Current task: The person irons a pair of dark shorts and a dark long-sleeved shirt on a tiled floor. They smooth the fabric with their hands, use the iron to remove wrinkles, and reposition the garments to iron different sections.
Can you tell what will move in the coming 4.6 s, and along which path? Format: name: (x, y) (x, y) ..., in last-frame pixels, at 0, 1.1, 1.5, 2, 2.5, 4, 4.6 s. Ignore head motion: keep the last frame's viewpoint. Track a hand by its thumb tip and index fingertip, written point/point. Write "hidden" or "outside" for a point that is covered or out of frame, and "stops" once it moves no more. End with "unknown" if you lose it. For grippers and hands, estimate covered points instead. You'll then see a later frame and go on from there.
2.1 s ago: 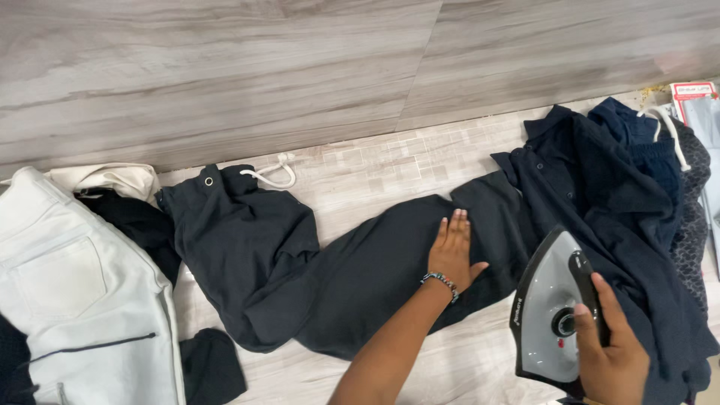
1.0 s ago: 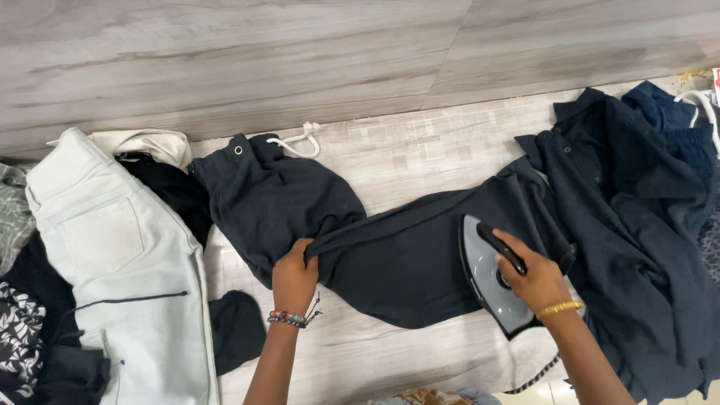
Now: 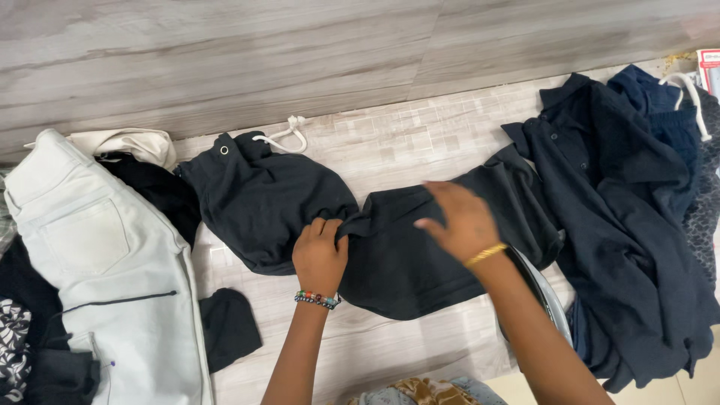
grey and black clothes iron: (538, 295) (538, 295) (541, 320) (483, 306) (360, 232) (411, 242) (441, 269)
dark grey drawstring shorts: (371, 239) (387, 214) (343, 252) stops
left hand: (345, 233)/(340, 221) (327, 218)/(308, 181) (317, 248)/(296, 223) (328, 273)/(305, 248) (306, 266)/(286, 242) (359, 240)/(342, 211) (295, 252)/(277, 223)
right hand: (420, 225)/(428, 187) (506, 135)/(524, 91) (572, 323)/(570, 308) (504, 299)/(507, 251) (373, 226)/(361, 200) (413, 229)/(402, 195) (444, 256)/(442, 219)

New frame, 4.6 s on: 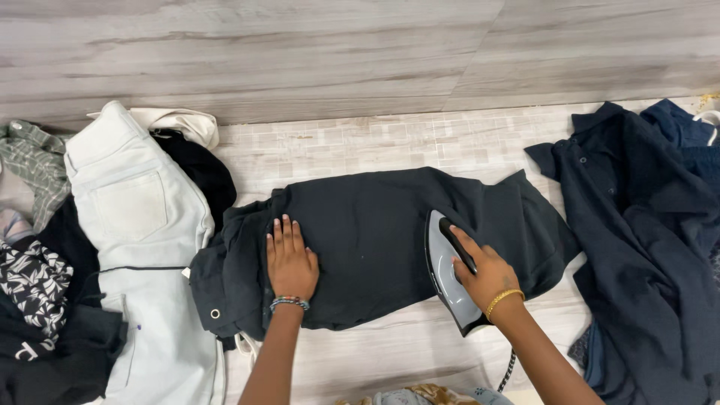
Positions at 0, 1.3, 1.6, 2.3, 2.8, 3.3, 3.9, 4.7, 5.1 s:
grey and black clothes iron: (454, 270) (470, 257) (490, 260) (503, 264) (513, 259) (530, 243) (512, 234) stops
dark grey drawstring shorts: (371, 247) (371, 247) (371, 247) (371, 247) (371, 247) (371, 247) (371, 247) (254, 295) hidden
left hand: (311, 245)/(298, 216) (353, 249)/(338, 221) (371, 242)/(358, 212) (403, 243)/(390, 214) (474, 260)/(488, 225) (542, 336)/(551, 307) (384, 245)/(381, 217) (223, 269)/(215, 232) outside
right hand: (454, 261)/(455, 227) (472, 249)/(475, 217) (492, 257)/(497, 222) (511, 250)/(518, 224) (533, 246)/(525, 237) (559, 243)/(557, 243) (388, 206)/(384, 175) (344, 270)/(344, 257) outside

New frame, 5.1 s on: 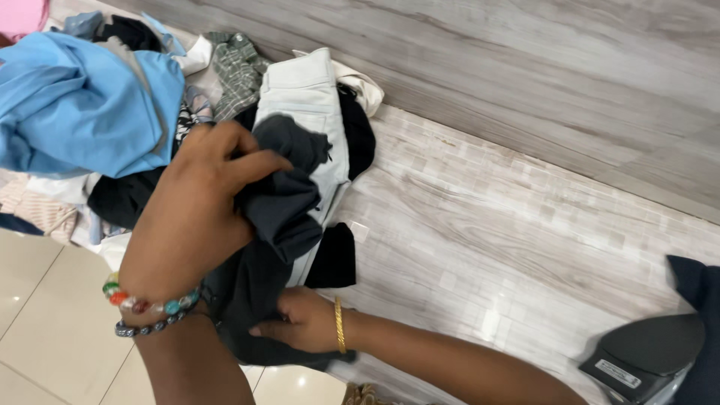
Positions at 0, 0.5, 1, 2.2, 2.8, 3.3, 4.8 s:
dark grey drawstring shorts: (270, 242) (276, 214) (307, 204) stops
dark navy button-up shirt: (700, 298) (700, 298) (700, 298) outside outside (694, 329) (496, 232)
left hand: (246, 206)/(287, 168) (319, 232)/(317, 193) (320, 245)/(292, 213) outside outside (559, 153)/(574, 83) (539, 350)/(551, 342)
right hand: (263, 330)/(280, 323) (306, 323)/(300, 298) (426, 370)/(426, 355) outside outside outside (570, 307)/(563, 284)

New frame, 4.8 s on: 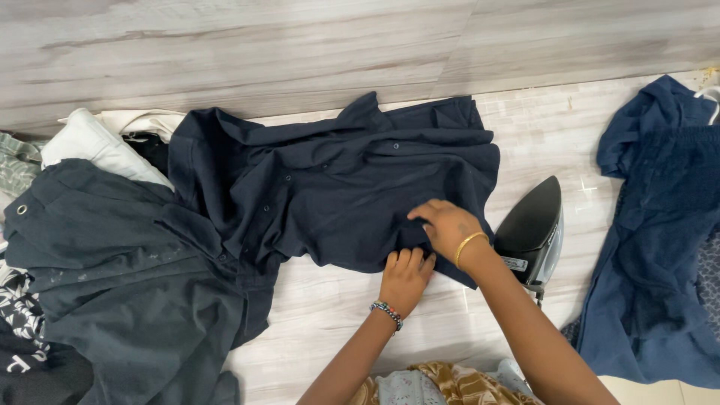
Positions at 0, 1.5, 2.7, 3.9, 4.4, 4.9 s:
grey and black clothes iron: (531, 236) (531, 236) (523, 229) (603, 197) stops
dark navy button-up shirt: (338, 197) (349, 242) (355, 219) (368, 231) (370, 216) (365, 224)
left hand: (429, 273)/(435, 261) (292, 359)/(300, 342) (436, 295)/(441, 248) (389, 161)/(387, 143) (442, 169)/(438, 133) (427, 226)/(408, 201)
right hand: (431, 225)/(417, 209) (488, 330)/(477, 326) (534, 259)/(553, 241) (454, 168)/(466, 142) (459, 161)/(480, 126) (445, 209)/(451, 196)

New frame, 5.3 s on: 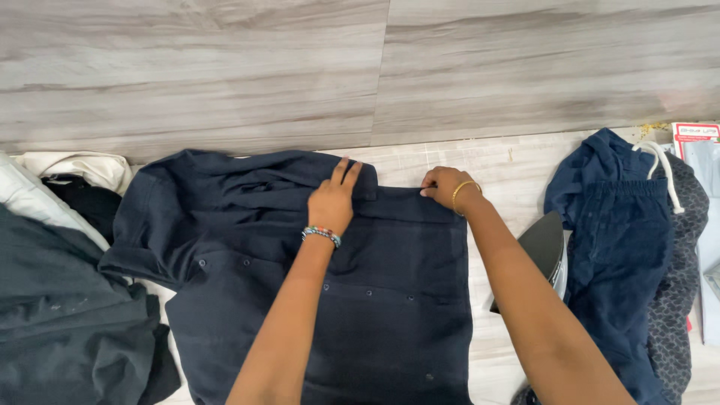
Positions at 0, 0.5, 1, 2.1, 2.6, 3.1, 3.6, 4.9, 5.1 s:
dark navy button-up shirt: (315, 281) (319, 263) (308, 281) (315, 289) (317, 292) (316, 269) (326, 276) (326, 276) (334, 282)
left hand: (347, 196)/(352, 170) (344, 178)/(336, 156) (373, 289)/(364, 264) (278, 209)/(264, 201) (285, 199)/(272, 188) (200, 182)/(146, 168) (337, 230)/(316, 200) (276, 386)/(251, 377) (302, 377)/(293, 371)
right hand: (421, 189)/(423, 182) (429, 161)/(435, 142) (386, 281)/(392, 262) (451, 235)/(451, 227) (439, 230)/(439, 226) (429, 159)/(434, 142) (395, 204)/(410, 175) (403, 280)/(396, 254) (354, 356)/(352, 341)

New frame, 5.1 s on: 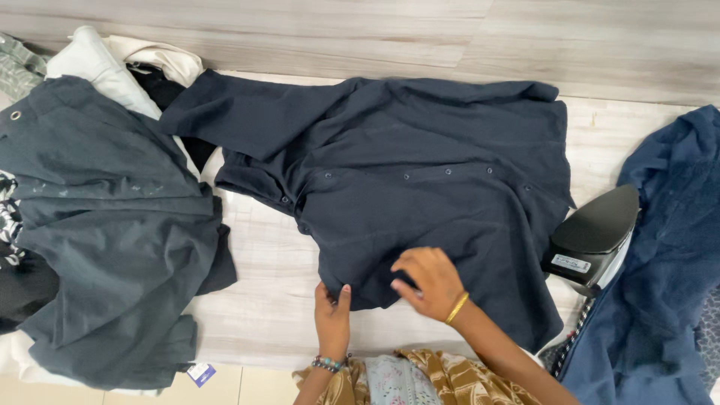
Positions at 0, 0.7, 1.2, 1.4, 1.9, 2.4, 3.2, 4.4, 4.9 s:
dark navy button-up shirt: (416, 197) (398, 206) (389, 210) (395, 206) (381, 228) (405, 221) (407, 217) (377, 198) (365, 186)
left hand: (343, 290)/(333, 284) (340, 282)/(342, 272) (372, 291)/(352, 269) (381, 264)/(353, 230) (297, 351)/(307, 340) (368, 297)/(353, 297) (375, 297)/(378, 305) (276, 174)/(259, 175) (244, 154)/(238, 142)
right hand: (406, 276)/(407, 262) (422, 289)/(430, 290) (417, 274)/(407, 266) (442, 259)/(432, 256) (426, 354)/(406, 336) (361, 254)/(365, 237) (357, 218)/(356, 212) (317, 78)/(324, 37) (349, 122)/(340, 102)

